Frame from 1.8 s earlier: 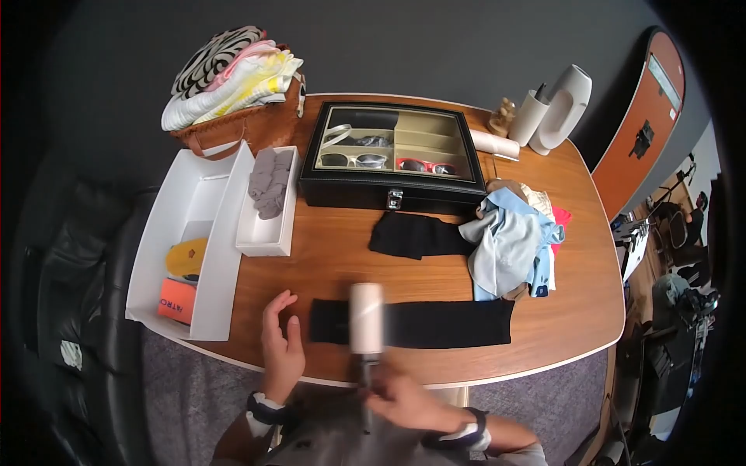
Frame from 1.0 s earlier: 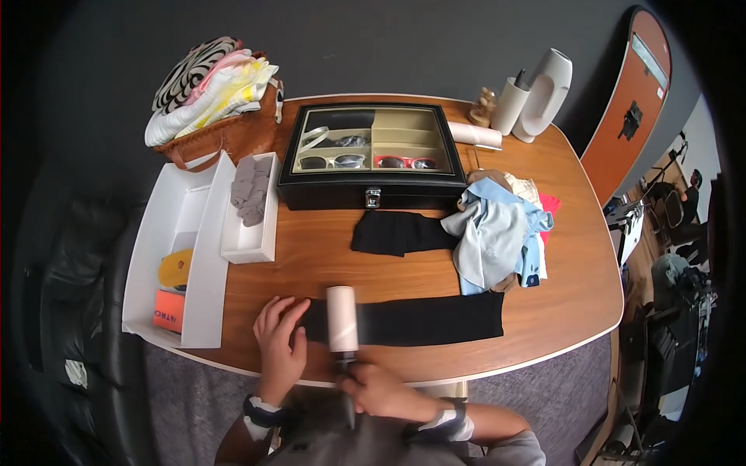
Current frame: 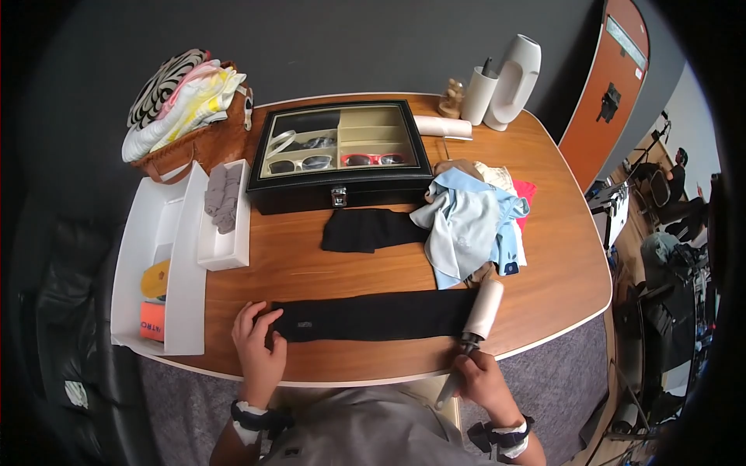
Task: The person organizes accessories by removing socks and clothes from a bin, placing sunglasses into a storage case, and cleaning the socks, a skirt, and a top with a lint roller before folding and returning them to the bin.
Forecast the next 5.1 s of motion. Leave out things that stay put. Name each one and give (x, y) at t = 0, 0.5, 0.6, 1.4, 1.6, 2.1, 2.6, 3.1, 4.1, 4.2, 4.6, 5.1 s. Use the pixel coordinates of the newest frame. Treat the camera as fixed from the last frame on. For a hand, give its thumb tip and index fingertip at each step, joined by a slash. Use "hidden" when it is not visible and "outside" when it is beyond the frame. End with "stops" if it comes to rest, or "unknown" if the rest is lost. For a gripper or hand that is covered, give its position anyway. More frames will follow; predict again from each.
lint roller with dark handle: (477, 326) (316, 336) (287, 340) (406, 328) (458, 325) (364, 333) (307, 338) (427, 332) (283, 345) (289, 344) (367, 331) (474, 326)
left hand: (274, 336)/(278, 314) (270, 331)/(255, 304) (270, 332)/(253, 302) (273, 332)/(264, 307) (272, 332)/(265, 308) (269, 330)/(255, 303) stops
right hand: (459, 356)/(455, 372) (325, 378)/(339, 386) (300, 379)/(316, 388) (399, 364)/(401, 376) (443, 359)/(439, 374) (359, 373)/(364, 385) (308, 377)/(320, 394) (414, 367)/(413, 384) (293, 380)/(308, 394) (296, 380)/(310, 394) (364, 366)/(367, 380) (456, 355)/(448, 370)

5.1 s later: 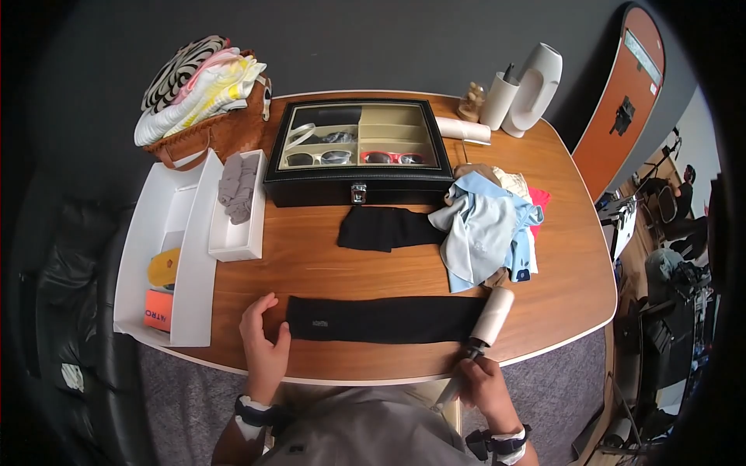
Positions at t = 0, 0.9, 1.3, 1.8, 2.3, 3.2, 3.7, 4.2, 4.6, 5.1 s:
lint roller with dark handle: (486, 331) (310, 338) (423, 330) (517, 324) (544, 272) (548, 272) (548, 272) (548, 272) (531, 268) (294, 337)
long black fabric sleeve: (390, 320) (390, 320) (390, 320) (390, 320) (397, 318) (399, 300) (388, 318) stops
right hand: (466, 359)/(457, 373) (313, 375)/(323, 391) (407, 366)/(406, 381) (499, 348)/(491, 361) (539, 296)/(541, 308) (506, 293)/(508, 287) (485, 327)/(487, 318) (542, 300)/(547, 303) (506, 306)/(502, 308) (301, 388)/(314, 395)

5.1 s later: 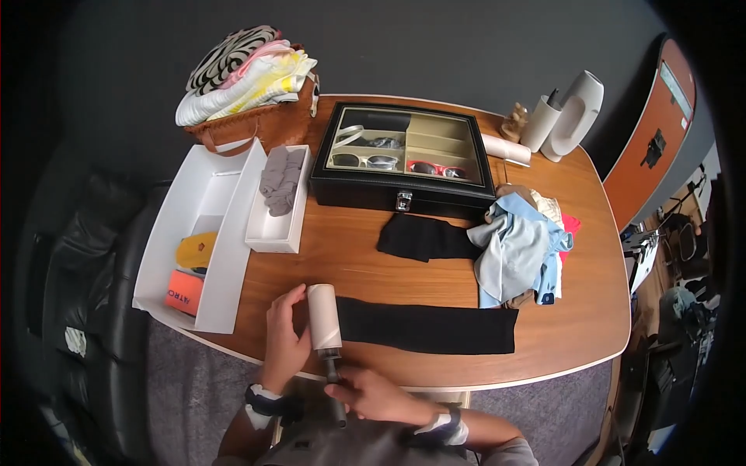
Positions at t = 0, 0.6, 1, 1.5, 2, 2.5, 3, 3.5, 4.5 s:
lint roller with dark handle: (326, 336) (421, 335) (503, 339) (425, 331) (351, 340) (482, 341) (500, 339) (323, 340) (487, 343)
long black fabric sleeve: (418, 330) (437, 331) (423, 325) (403, 323) (420, 327) stops
left hand: (312, 321)/(301, 288) (316, 325)/(325, 308) (316, 324)/(325, 307) (312, 319)/(315, 297) (317, 324)/(320, 300) unknown
right hand: (325, 386)/(336, 394) (403, 380)/(406, 388) (473, 376)/(472, 383) (402, 381)/(404, 385) (347, 388)/(357, 398) (451, 379)/(450, 388) (462, 375)/(460, 382) (318, 387)/(330, 402) (460, 380)/(458, 387)

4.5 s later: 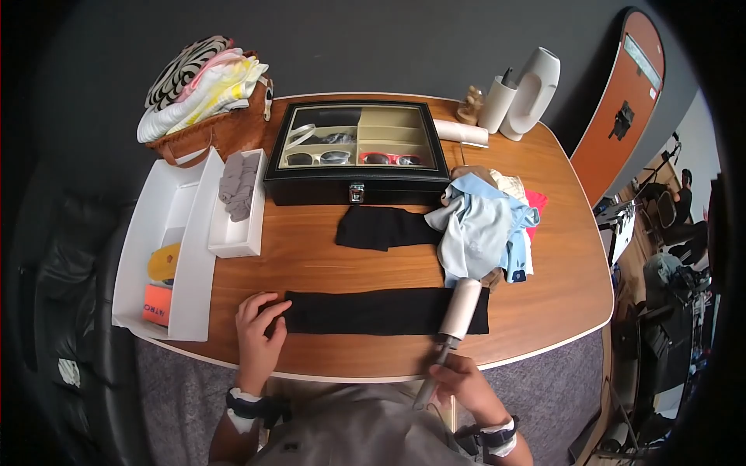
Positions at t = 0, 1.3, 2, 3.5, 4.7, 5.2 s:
lint roller with dark handle: (455, 326) (298, 335) (447, 326) (402, 325) (541, 275) (541, 272)
left hand: (280, 321)/(287, 306) (282, 320)/(266, 287) (281, 320)/(270, 289) (280, 320)/(271, 291) (288, 315)/(275, 311) (287, 313)/(278, 310)
right hand: (433, 366)/(433, 374) (300, 383)/(312, 394) (428, 369)/(430, 379) (385, 370)/(390, 378) (536, 302)/(539, 315) (477, 310)/(486, 300)

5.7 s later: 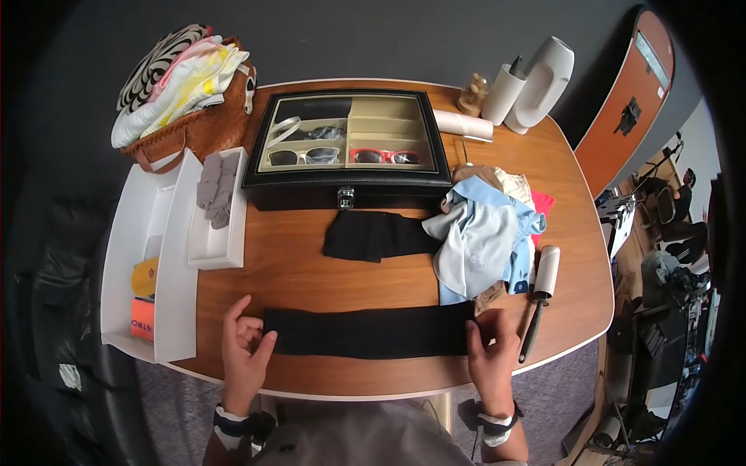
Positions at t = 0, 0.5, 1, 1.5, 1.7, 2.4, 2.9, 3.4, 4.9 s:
long black fabric sleeve: (369, 332) (347, 337) (373, 333) (377, 332) (375, 333) (367, 343) (366, 351) (364, 333) (363, 352)
left hand: (272, 335)/(247, 298) (276, 340)/(251, 303) (334, 337)/(324, 293) (317, 323)/(318, 302) (323, 324)/(323, 307) (324, 326)/(322, 309) (325, 327)/(323, 311) (312, 346)/(310, 328) (347, 333)/(340, 321)
right hand: (472, 324)/(479, 322) (385, 330)/(392, 328) (436, 343)/(437, 345) (432, 343)/(435, 342) (390, 343)/(400, 344) (359, 358)/(374, 360) (352, 368)/(368, 373) (381, 365)/(381, 355) (382, 340)/(383, 321)

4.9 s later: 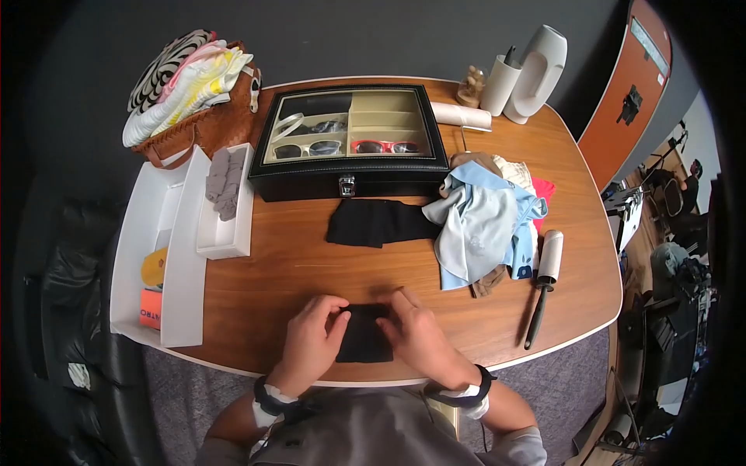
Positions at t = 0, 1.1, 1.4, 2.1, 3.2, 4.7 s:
long black fabric sleeve: (364, 333) (210, 217) (218, 225) (225, 233) (219, 228) (219, 228)
long black fabric sleeve: (381, 223) (381, 223) (381, 223) (381, 223) (346, 276) (376, 320)
left hand: (349, 316)/(342, 304) (201, 210)/(207, 186) (207, 216)/(212, 201) (217, 228)/(221, 222) (326, 301)/(316, 286) (291, 343)/(286, 323)
right hand: (383, 322)/(384, 303) (221, 198)/(215, 189) (224, 203)/(218, 195) (236, 229)/(237, 224) (397, 264)/(391, 248) (477, 325)/(475, 306)

